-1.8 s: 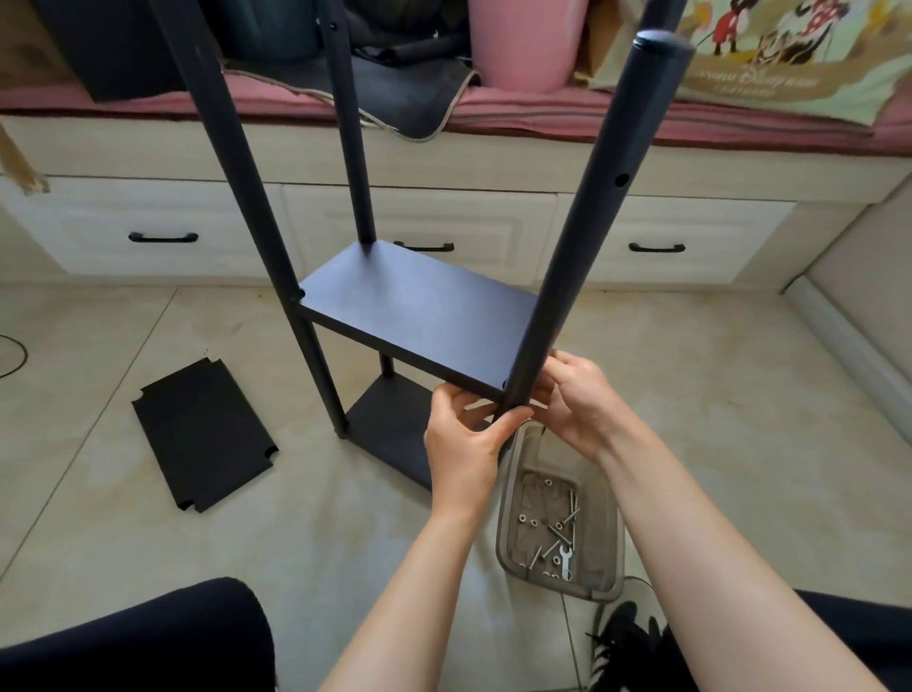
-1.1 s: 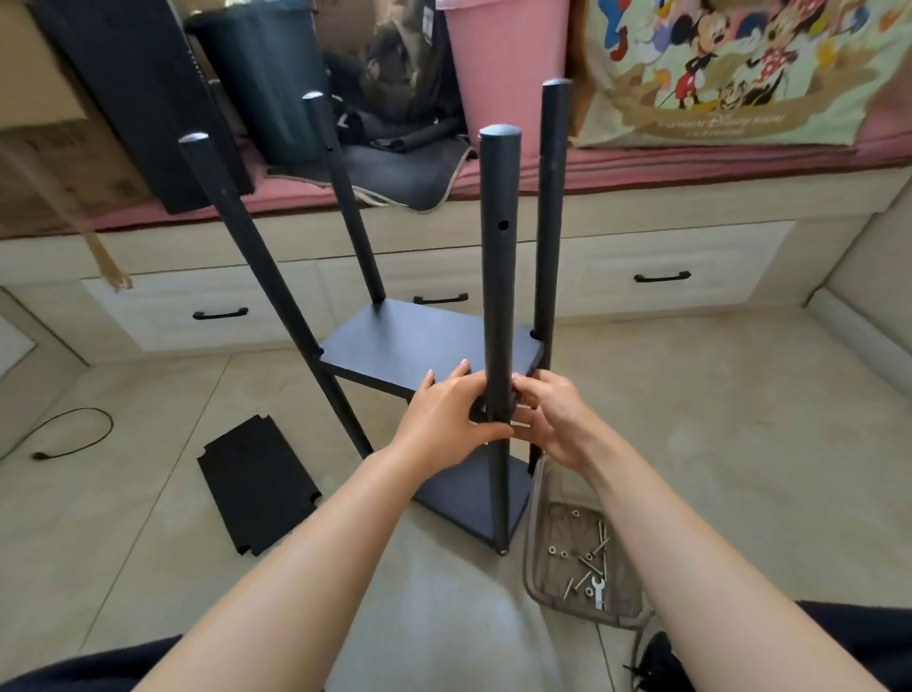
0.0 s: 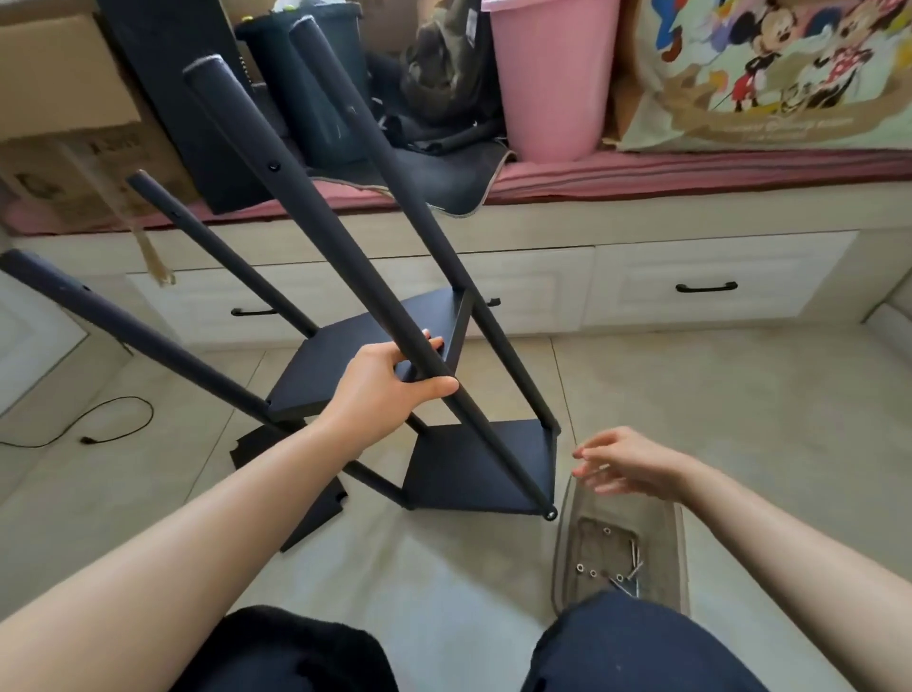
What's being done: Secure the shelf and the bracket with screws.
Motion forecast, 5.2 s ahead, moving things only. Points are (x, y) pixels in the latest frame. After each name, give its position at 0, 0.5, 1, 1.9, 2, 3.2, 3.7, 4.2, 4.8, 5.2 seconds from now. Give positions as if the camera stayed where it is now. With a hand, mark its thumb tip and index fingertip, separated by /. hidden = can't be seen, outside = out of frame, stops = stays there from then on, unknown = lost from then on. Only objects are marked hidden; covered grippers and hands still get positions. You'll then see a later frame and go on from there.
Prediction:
black metal shelf rack: (378, 342) (411, 335) (421, 326) (399, 330) (389, 326) (180, 535) (223, 579) (223, 576) (228, 556) (231, 558)
small silver nut: hidden hidden hidden (581, 456) (557, 444) hidden hidden hidden hidden hidden
left hand: (453, 377)/(444, 338) (476, 384)/(474, 338) (478, 372)/(475, 332) (447, 360)/(439, 322) (432, 358)/(425, 321) (168, 549)/(165, 514) (215, 605)/(211, 560) (211, 600)/(232, 595) (226, 592)/(212, 491) (239, 595)/(230, 539)
right hand: (584, 457)/(578, 463) (580, 568)/(583, 564) (578, 540)/(571, 533) (583, 449)/(589, 461) (557, 440)/(558, 454) (349, 429)/(363, 432) (384, 464)/(394, 471) (349, 465)/(356, 477) (255, 443)/(261, 451) (254, 442)/(252, 444)

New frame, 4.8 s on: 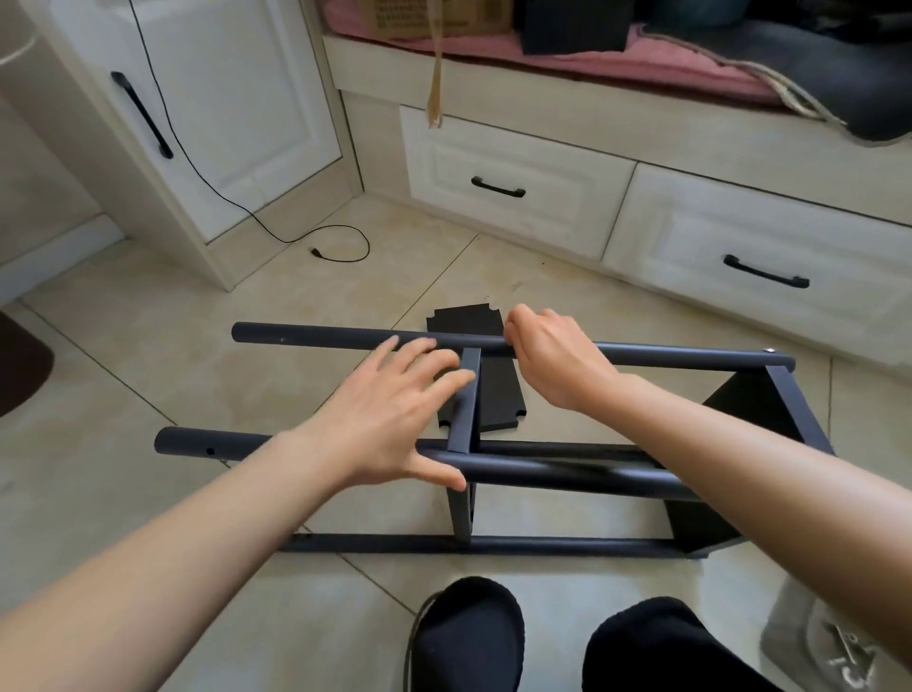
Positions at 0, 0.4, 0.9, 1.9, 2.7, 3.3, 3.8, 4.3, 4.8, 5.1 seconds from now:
black metal shelf rack: (465, 435) (462, 436) (455, 451) (457, 436) stops
left hand: (471, 478)/(469, 361) (478, 487)/(466, 417) (473, 513)/(455, 428) (470, 488)/(474, 388) (470, 488)/(473, 395) stops
right hand: (521, 330)/(522, 342) (507, 326)/(507, 328) (518, 332)/(515, 334) (493, 447)/(480, 446) (462, 461)/(461, 467) (455, 467)/(457, 480) (458, 465)/(462, 478) stops

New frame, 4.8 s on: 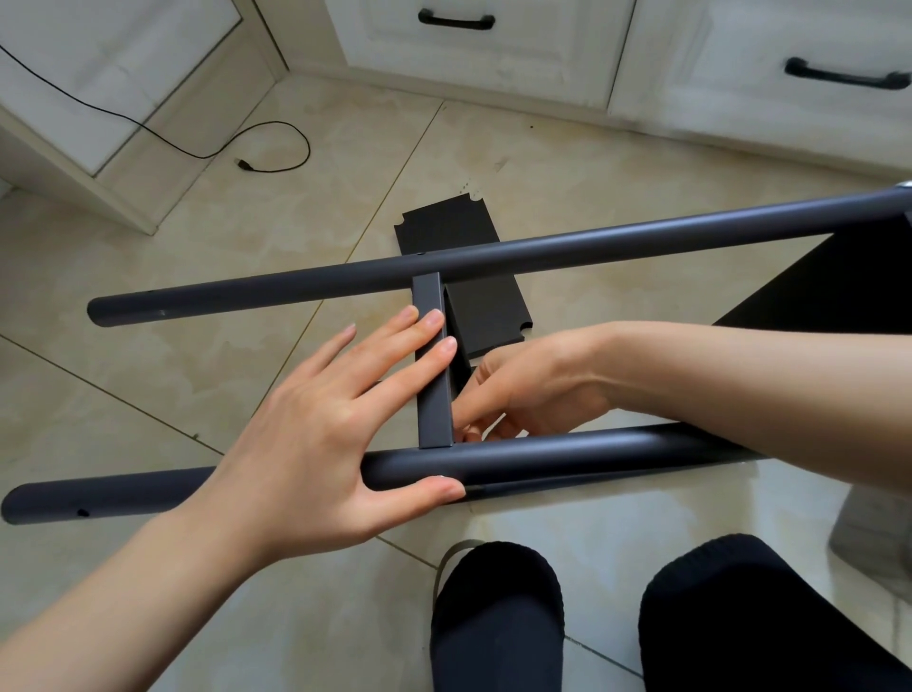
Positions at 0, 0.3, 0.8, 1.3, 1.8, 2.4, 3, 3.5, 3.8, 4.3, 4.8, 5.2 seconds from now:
black metal shelf rack: (435, 399) (436, 400) (434, 401) (435, 399) (436, 400) (435, 407) (444, 427) (441, 402) (443, 392) (453, 301) (651, 107) outside
left hand: (461, 475)/(446, 336) (461, 475)/(446, 337) (459, 476)/(445, 338) (460, 477)/(445, 336) (460, 477)/(446, 339) (458, 480)/(445, 333) (410, 458)/(399, 412) (361, 426)/(372, 432) (358, 412)/(369, 408) (330, 240)/(330, 246) outside unknown
right hand: (440, 435)/(458, 451) (447, 434)/(461, 451) (440, 437)/(458, 451) (441, 435)/(459, 448) (446, 434)/(434, 440) (454, 422)/(457, 444) (519, 435)/(492, 415) (509, 241)/(495, 211) (508, 233)/(501, 236) (626, 86)/(610, 104) outside outside

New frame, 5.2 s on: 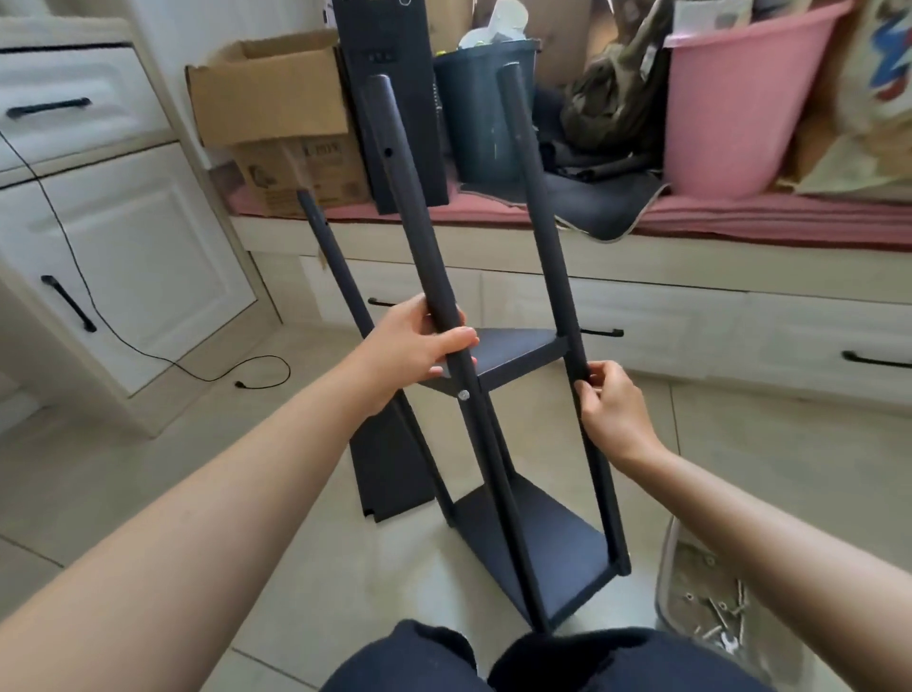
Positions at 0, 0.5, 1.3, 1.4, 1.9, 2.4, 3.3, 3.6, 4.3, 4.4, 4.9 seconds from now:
black metal shelf rack: (484, 360) (506, 374) (487, 404) (487, 404) (484, 405) (487, 396) (495, 394) (490, 400) (492, 391) stops
left hand: (474, 333)/(464, 323) (462, 388)/(463, 370) (425, 434)/(428, 414) (425, 443)/(423, 422) (408, 474)/(416, 451) (400, 470)/(411, 456) (408, 467)/(420, 452) (420, 474)/(427, 486) (558, 487)/(525, 405) stops
right hand: (583, 378)/(580, 370) (571, 452)/(579, 429) (551, 486)/(551, 480) (565, 488)/(550, 480) (524, 435)/(532, 448) (523, 435)/(519, 424) (527, 431)/(526, 424) (523, 437)/(527, 430) (545, 415)/(534, 431) (541, 411)/(531, 432) (547, 433)/(531, 437)

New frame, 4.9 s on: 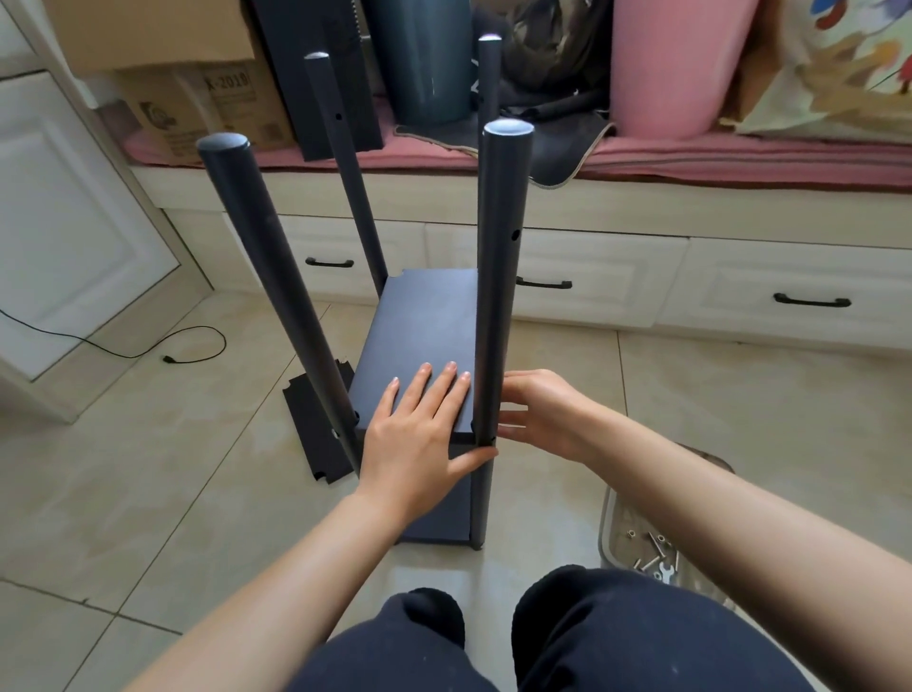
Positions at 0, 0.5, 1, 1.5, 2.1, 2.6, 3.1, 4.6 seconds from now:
black metal shelf rack: (425, 350) (421, 357) (424, 359) (440, 350) (440, 354) (444, 354) (443, 353) (435, 351)
translucent plastic hardware bin: (663, 531) (663, 531) (663, 531) (676, 510) (593, 498) (588, 512) stops
left hand: (494, 441)/(464, 369) (436, 430)/(439, 452) (462, 418)/(469, 418) (480, 404)/(486, 399) (482, 406)/(492, 402) (481, 406)/(491, 398) (480, 406)/(489, 396) (475, 407)/(484, 401)
right hand: (485, 389)/(470, 394) (485, 399)/(478, 388) (536, 410)/(529, 413) (591, 531)/(615, 530) (554, 522)/(557, 525) (607, 539)/(596, 534) (600, 531)/(592, 529) (535, 443)/(539, 443)

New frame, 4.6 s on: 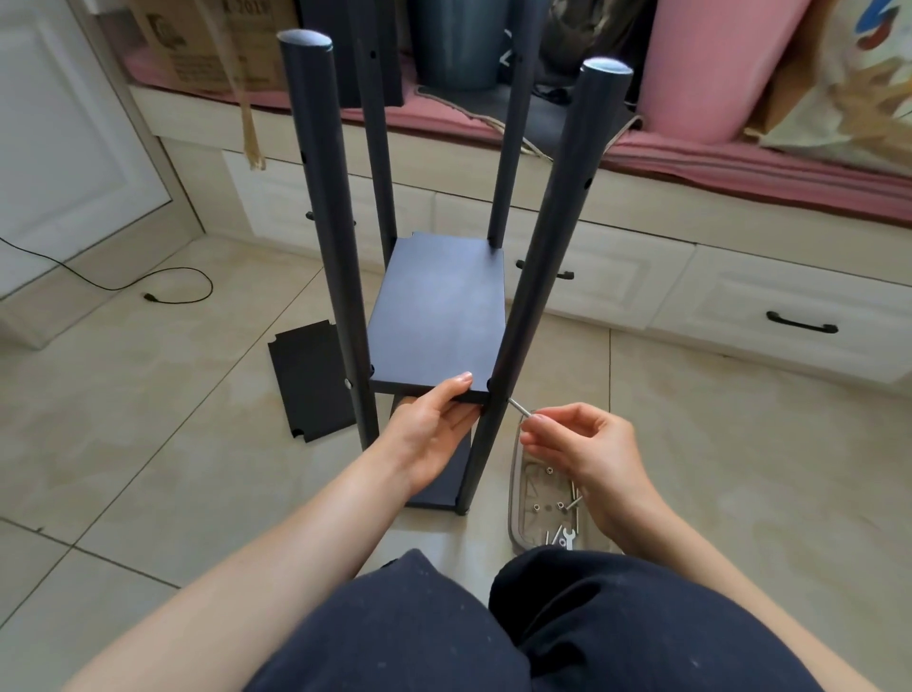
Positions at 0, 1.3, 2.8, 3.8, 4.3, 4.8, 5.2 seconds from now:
long silver screw: (522, 408) (507, 403) (511, 404) (512, 404) (513, 405) (505, 407) (493, 410)
left hand: (472, 378)/(481, 374) (472, 377)/(483, 372) (469, 382)/(478, 380) (470, 378)/(480, 370) (473, 381)/(481, 371) (468, 380)/(477, 372) (455, 377)/(464, 365)
right hand: (528, 420)/(532, 421) (508, 407)/(515, 413) (511, 404)/(508, 410) (512, 406)/(512, 410) (512, 405)/(517, 372) (507, 408)/(491, 366) (495, 414)/(482, 372)

